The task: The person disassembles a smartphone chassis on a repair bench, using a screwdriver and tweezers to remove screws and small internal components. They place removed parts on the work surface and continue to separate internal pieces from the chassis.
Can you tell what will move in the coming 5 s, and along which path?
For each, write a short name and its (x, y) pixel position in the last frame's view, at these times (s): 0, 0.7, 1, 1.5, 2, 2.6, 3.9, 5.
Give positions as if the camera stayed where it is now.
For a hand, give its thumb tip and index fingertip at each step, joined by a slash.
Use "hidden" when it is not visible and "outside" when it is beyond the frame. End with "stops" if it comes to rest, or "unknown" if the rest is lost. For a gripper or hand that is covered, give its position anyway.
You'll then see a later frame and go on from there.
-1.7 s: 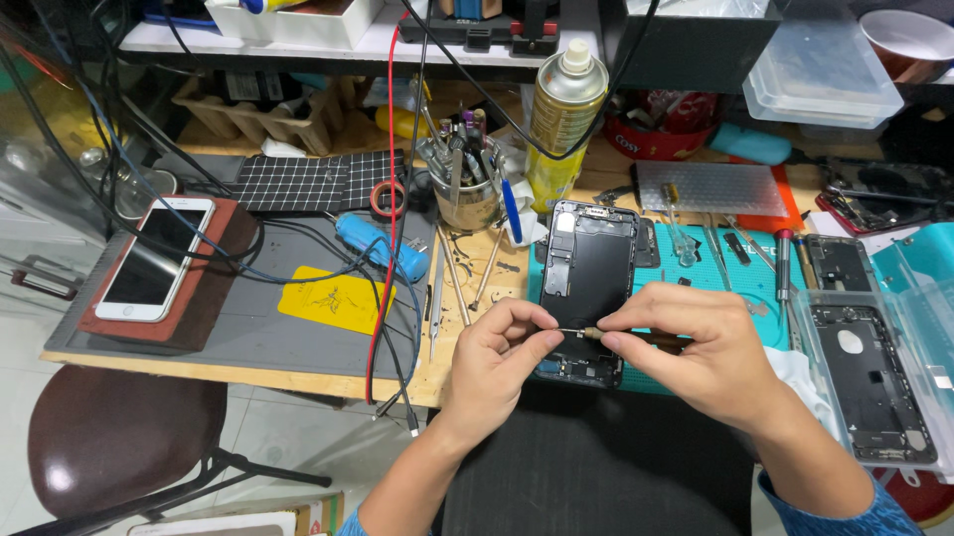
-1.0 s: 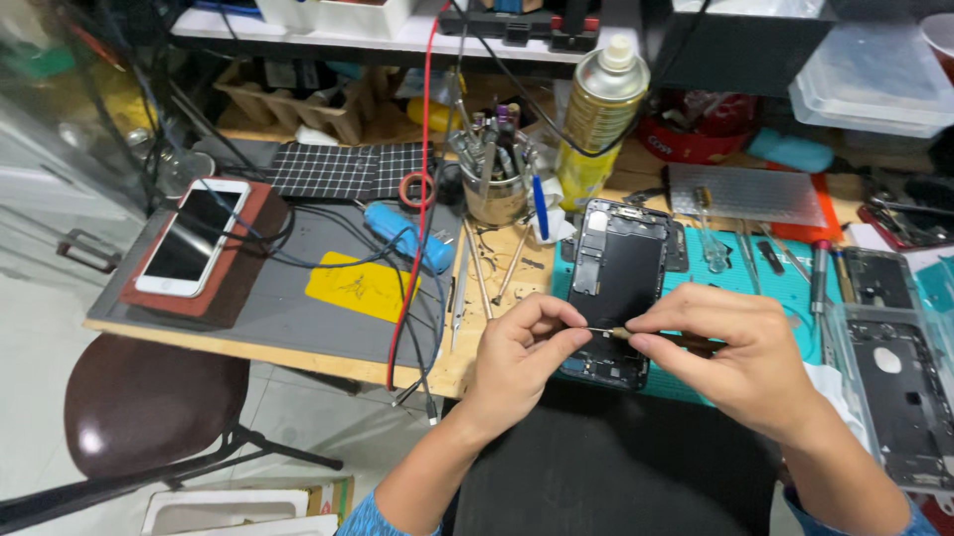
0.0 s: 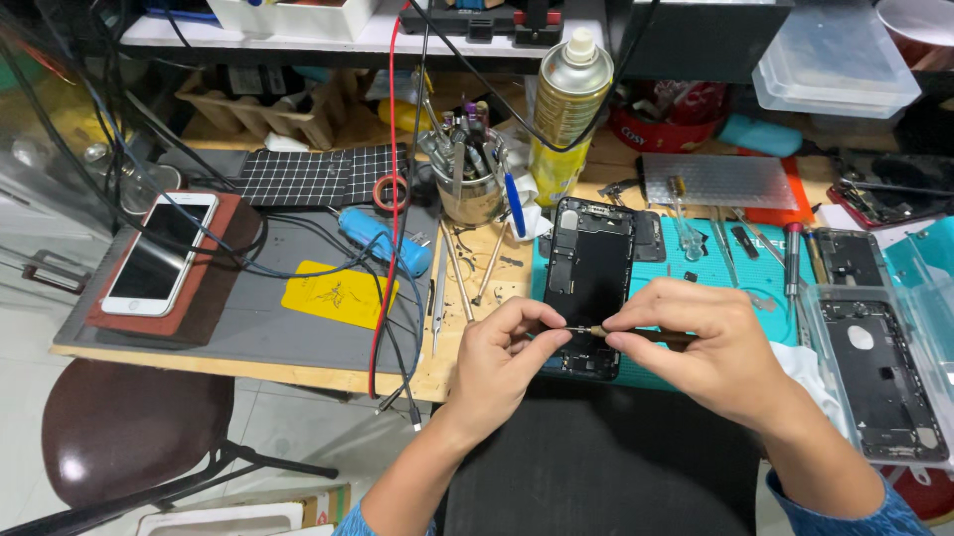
black smartphone chassis: (589, 287) (588, 291) (573, 278) (584, 277) (588, 277) (591, 276) (584, 272) (580, 257)
brass-colored screwdriver: (638, 335) (636, 330) (617, 331) (601, 326) (606, 324) (607, 332) (603, 329) (596, 315)
left hand: (562, 336)/(560, 327) (529, 308)/(549, 282) (524, 305)/(547, 283) (526, 302)/(555, 276) (528, 306)/(559, 275) (532, 304)/(560, 273) (532, 302)/(557, 271) (530, 288)/(550, 256)
right hand: (618, 343)/(613, 322) (610, 337)/(608, 315) (597, 343)/(593, 323) (586, 341)/(576, 324) (589, 336)/(582, 321) (593, 343)/(584, 327) (582, 338)/(576, 318) (574, 314)/(575, 298)

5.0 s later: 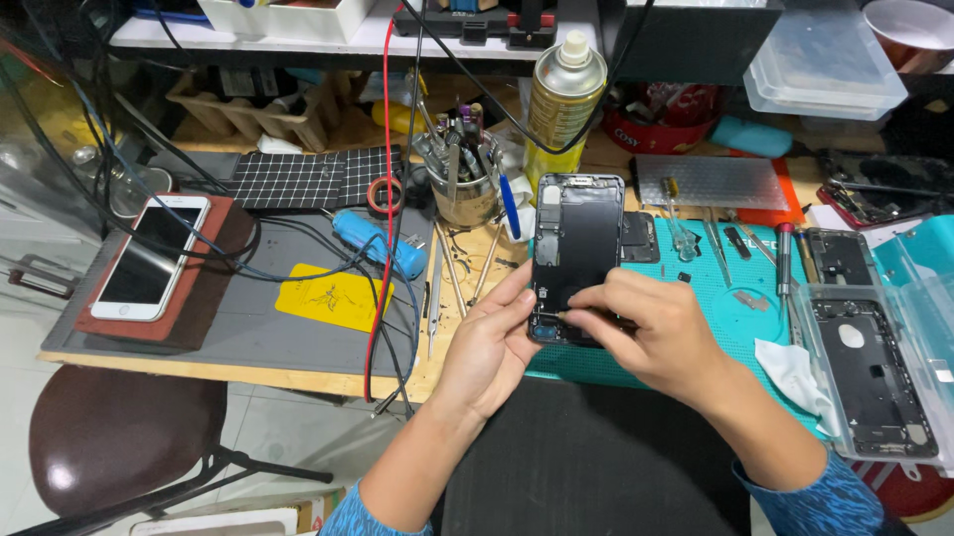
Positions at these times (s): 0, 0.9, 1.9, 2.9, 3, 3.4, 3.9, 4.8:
black smartphone chassis: (577, 259) (578, 263) (556, 280) (557, 269) (557, 269) (555, 268) (549, 267) (546, 268)
brass-colored screwdriver: (593, 317) (598, 316) (577, 343) (576, 328) (576, 328) (576, 326) stops
left hand: (527, 291)/(546, 258) (526, 294)/(543, 261) (501, 267)/(562, 259) (506, 258)/(583, 244) (505, 260)/(578, 244) (504, 256)/(576, 238) (500, 255)/(571, 240) (497, 258)/(567, 238)
right hand: (571, 317)/(573, 300) (571, 324)/(574, 297) (557, 350)/(558, 336) (554, 328)/(558, 310) (556, 340)/(560, 310) (553, 332)/(553, 308) (550, 340)/(552, 304) (548, 328)/(546, 305)

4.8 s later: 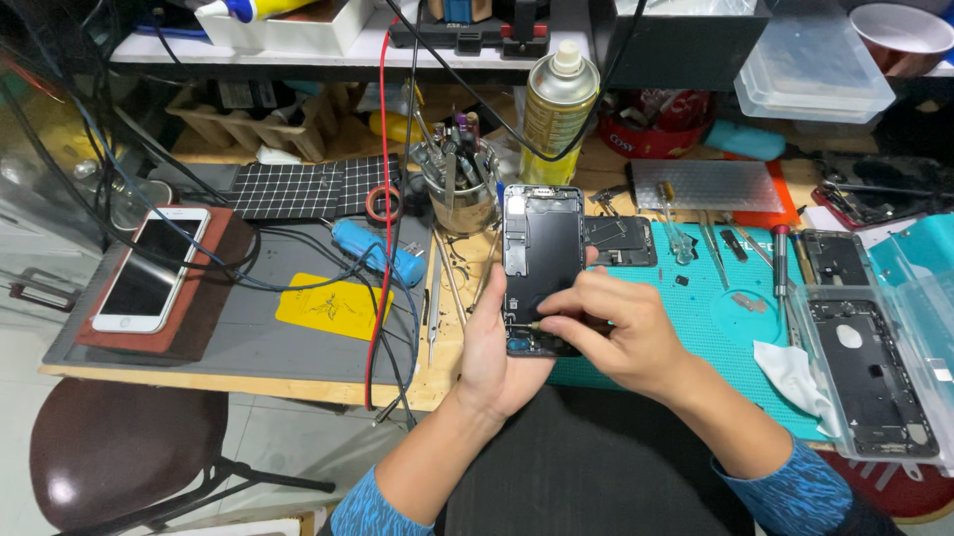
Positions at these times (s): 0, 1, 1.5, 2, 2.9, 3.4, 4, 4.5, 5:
black smartphone chassis: (544, 271) (540, 266) (539, 268) (539, 270) (575, 311) (583, 310) (566, 327) (562, 335) (551, 323)
brass-colored screwdriver: (568, 326) (565, 323) (563, 322) (567, 324) (680, 230) (662, 264) (645, 248) (627, 262) (630, 266)
left hand: (496, 261)/(564, 241) (493, 257)/(561, 235) (491, 258)/(561, 238) (493, 260)/(560, 239) (546, 276)/(601, 298) (502, 235)/(565, 267) (564, 300)/(571, 286) (562, 307)/(564, 285) (512, 279)/(525, 259)
right hand: (547, 330)/(545, 307) (545, 335)/(544, 302) (543, 333)/(547, 307) (545, 333)/(550, 318) (646, 245)/(654, 227) (626, 279)/(632, 285) (607, 271)/(602, 241) (583, 279)/(584, 256) (583, 283)/(590, 269)

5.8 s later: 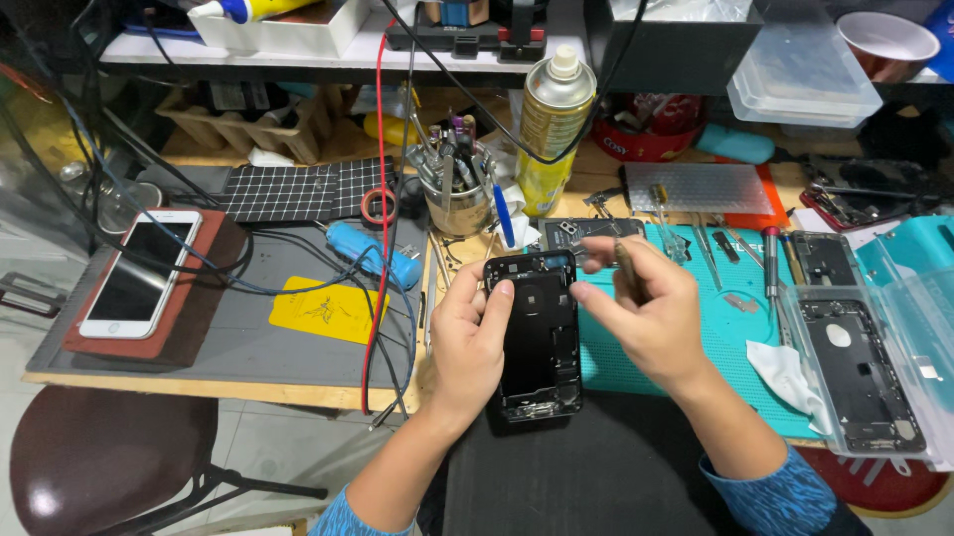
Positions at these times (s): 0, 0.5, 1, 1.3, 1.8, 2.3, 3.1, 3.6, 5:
black smartphone chassis: (535, 335) (546, 348) (529, 328) (531, 325) (532, 320) (539, 319) (541, 322) (582, 328) (521, 344)
brass-colored screwdriver: (626, 268) (607, 272) (611, 280) (599, 289) (601, 289) (610, 292) (608, 299) (632, 266) (613, 278)
left hand: (508, 285)/(514, 270) (549, 306)/(526, 254) (515, 280)/(500, 258) (514, 276)/(495, 257) (517, 272)/(500, 253) (523, 270)/(505, 248) (526, 273)/(510, 248) (588, 325)/(550, 238) (467, 310)/(547, 270)
right hand: (581, 292)/(587, 245) (566, 290)/(568, 271) (571, 294)/(569, 275) (568, 293)/(566, 266) (569, 291)/(565, 266) (578, 297)/(577, 266) (580, 298)/(575, 266) (598, 279)/(608, 262) (570, 295)/(598, 294)

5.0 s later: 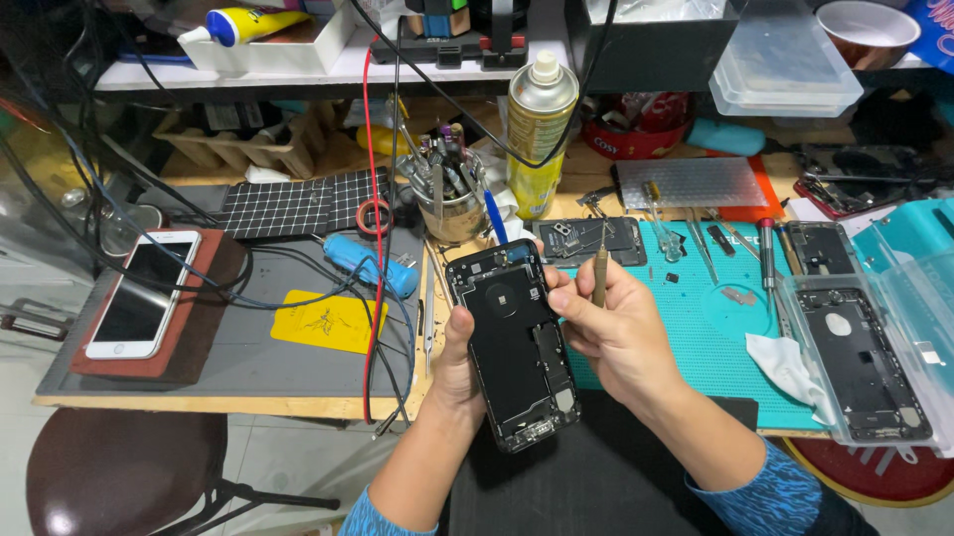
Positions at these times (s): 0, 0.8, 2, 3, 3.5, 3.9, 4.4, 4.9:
black smartphone chassis: (513, 344) (511, 340) (550, 327) (561, 339) (559, 339) (522, 320) (552, 332) (535, 333)
brass-colored screwdriver: (601, 274) (601, 273) (646, 258) (645, 266) (644, 268) (690, 264) (662, 324) (616, 311)
left hand: (455, 312)/(535, 269) (455, 305)/(532, 265) (552, 308)/(557, 290) (566, 321)/(570, 302) (564, 321)/(568, 302) (531, 298)/(521, 249) (552, 302)/(551, 236) (533, 302)/(541, 251)
right hand: (560, 293)/(587, 290) (558, 291)/(588, 290) (601, 278)/(616, 263) (594, 290)/(621, 274) (597, 283)/(608, 261) (666, 267)/(664, 242) (647, 332)/(650, 320) (603, 315)/(625, 311)

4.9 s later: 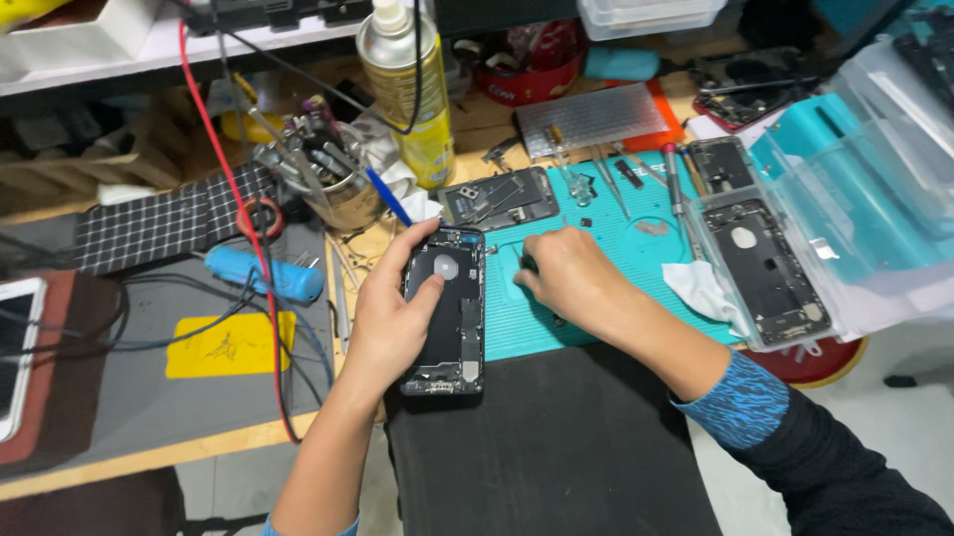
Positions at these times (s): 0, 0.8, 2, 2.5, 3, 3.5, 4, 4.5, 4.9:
black smartphone chassis: (446, 311) (498, 318) (479, 324) (438, 312) (437, 313) (452, 301) (483, 304) (485, 305) (485, 311)
brass-colored screwdriver: (531, 268) (558, 277) stops
white wiping cloth: (698, 290) (696, 295) (555, 105) stops
metal tweezers: (608, 182) (608, 182) (608, 182) (608, 182) (635, 161) (623, 233) (598, 223) stops
left hand: (438, 279)/(435, 222) (498, 283)/(489, 214) (479, 286)/(469, 219) (432, 278)/(409, 209) (430, 279)/(427, 223) (445, 267)/(399, 195) (466, 275)/(442, 235) (472, 284)/(445, 243) (471, 287)/(439, 240)
right hand: (521, 274)/(541, 266) (681, 243)/(684, 241) (691, 236)/(708, 217) (642, 207)/(656, 198) (647, 182)/(652, 161) (596, 245)/(595, 231) (552, 237)/(549, 219) (556, 233)/(551, 210) (565, 235)/(559, 218)

